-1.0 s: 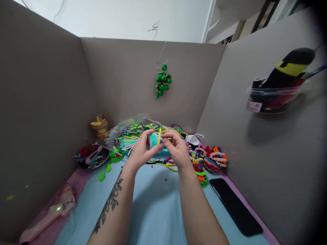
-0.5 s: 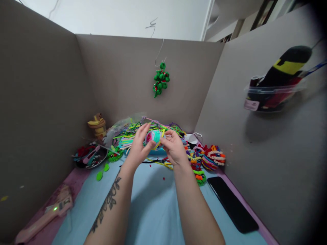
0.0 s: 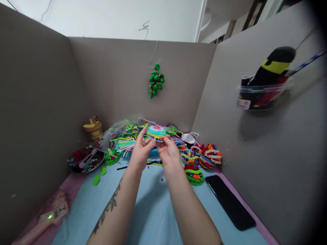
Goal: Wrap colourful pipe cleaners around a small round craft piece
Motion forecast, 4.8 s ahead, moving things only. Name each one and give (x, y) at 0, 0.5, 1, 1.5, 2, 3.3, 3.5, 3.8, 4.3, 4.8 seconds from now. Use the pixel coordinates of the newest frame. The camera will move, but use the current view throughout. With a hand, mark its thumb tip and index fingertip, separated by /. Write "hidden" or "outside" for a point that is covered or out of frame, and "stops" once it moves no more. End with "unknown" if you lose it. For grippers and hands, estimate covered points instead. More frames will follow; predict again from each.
round multicoloured pipe cleaner craft piece: (156, 132) (154, 133) (153, 135) (149, 139) stops
left hand: (156, 139)/(147, 127) (150, 137)/(146, 128) (152, 141)/(148, 129) (150, 143)/(151, 134) (146, 142)/(149, 135) (148, 142)/(149, 133) (149, 143)/(150, 134) stops
right hand: (163, 136)/(168, 137) (159, 138)/(164, 139) (159, 137)/(164, 137) (155, 137)/(160, 138) (158, 139)/(156, 140) (153, 140)/(153, 140) (153, 140)/(153, 142) (151, 142)/(149, 141) (148, 142)/(148, 140) (157, 136)/(159, 137)

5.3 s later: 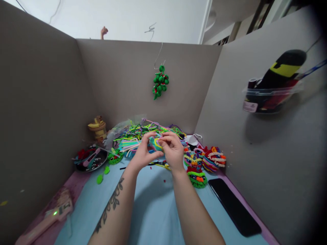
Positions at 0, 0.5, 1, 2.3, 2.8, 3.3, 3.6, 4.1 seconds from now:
left hand: (163, 153)/(157, 135) (154, 145)/(154, 147) (153, 142)/(154, 143) (154, 141)/(153, 144) (152, 140)/(150, 143) (155, 139)/(154, 141) (155, 140)/(155, 139) (157, 142)/(156, 140)

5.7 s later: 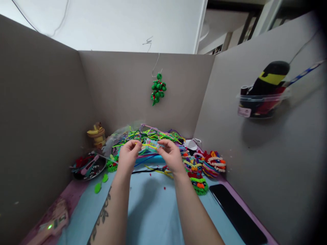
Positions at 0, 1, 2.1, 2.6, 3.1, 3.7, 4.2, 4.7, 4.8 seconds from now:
round multicoloured pipe cleaner craft piece: (150, 146) (152, 145) (155, 151) (155, 147) (154, 146) stops
left hand: (143, 143)/(142, 144) (154, 147)/(149, 135) (155, 149)/(156, 139) (157, 159)/(154, 139) (155, 153)/(151, 138) (152, 145)/(150, 137) (158, 149)/(154, 137) (156, 151)/(150, 135) (156, 152)/(150, 136)
right hand: (158, 148)/(158, 143) (156, 150)/(156, 147) (158, 152)/(159, 153) (161, 145)/(162, 143) (158, 149)/(162, 138) (157, 149)/(161, 138) (159, 147)/(166, 139) (159, 148)/(161, 139) (159, 149)/(160, 140)

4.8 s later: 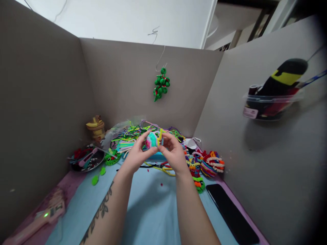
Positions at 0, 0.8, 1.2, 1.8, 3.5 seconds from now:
round multicoloured pipe cleaner craft piece: (154, 140) (153, 140) (154, 135) (157, 134) (160, 137)
left hand: (156, 149)/(150, 132) (153, 148)/(147, 130) (152, 141)/(143, 130) (153, 142)/(144, 130) (152, 142)/(146, 135)
right hand: (158, 145)/(160, 137) (159, 143)/(161, 146) (159, 141)/(161, 142) (163, 140)/(167, 142) (169, 137)/(167, 141)

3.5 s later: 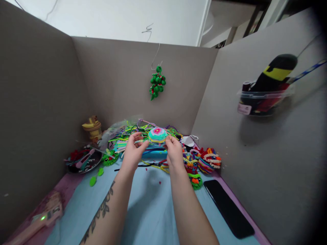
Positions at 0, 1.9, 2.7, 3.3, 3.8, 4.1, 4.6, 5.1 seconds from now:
round multicoloured pipe cleaner craft piece: (157, 135) (146, 136) (143, 134) (144, 131) (149, 134) stops
left hand: (150, 141)/(143, 134) (147, 140)/(143, 135) (143, 137)/(139, 134) (144, 137)/(140, 134) (150, 140)/(146, 136) stops
right hand: (166, 136)/(165, 139) (153, 139)/(152, 145) (160, 138)/(158, 138) (154, 139)/(151, 135) unknown

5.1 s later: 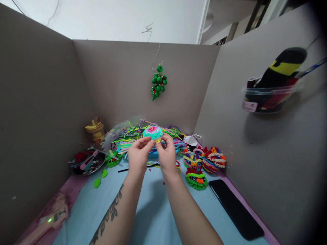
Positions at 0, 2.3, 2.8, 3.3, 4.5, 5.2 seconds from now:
round multicoloured pipe cleaner craft piece: (153, 134) (155, 136) (155, 133) (157, 134) (157, 137) (79, 137)
left hand: (155, 141)/(150, 138) (154, 140)/(144, 141) (153, 139)/(145, 137) (156, 142)/(149, 139) (155, 141)/(149, 137) (79, 143)/(63, 143)
right hand: (156, 141)/(158, 139) (158, 139)/(156, 140) (163, 136)/(160, 136) (164, 136)/(160, 136) (163, 139)/(168, 138) (165, 139)/(167, 139)

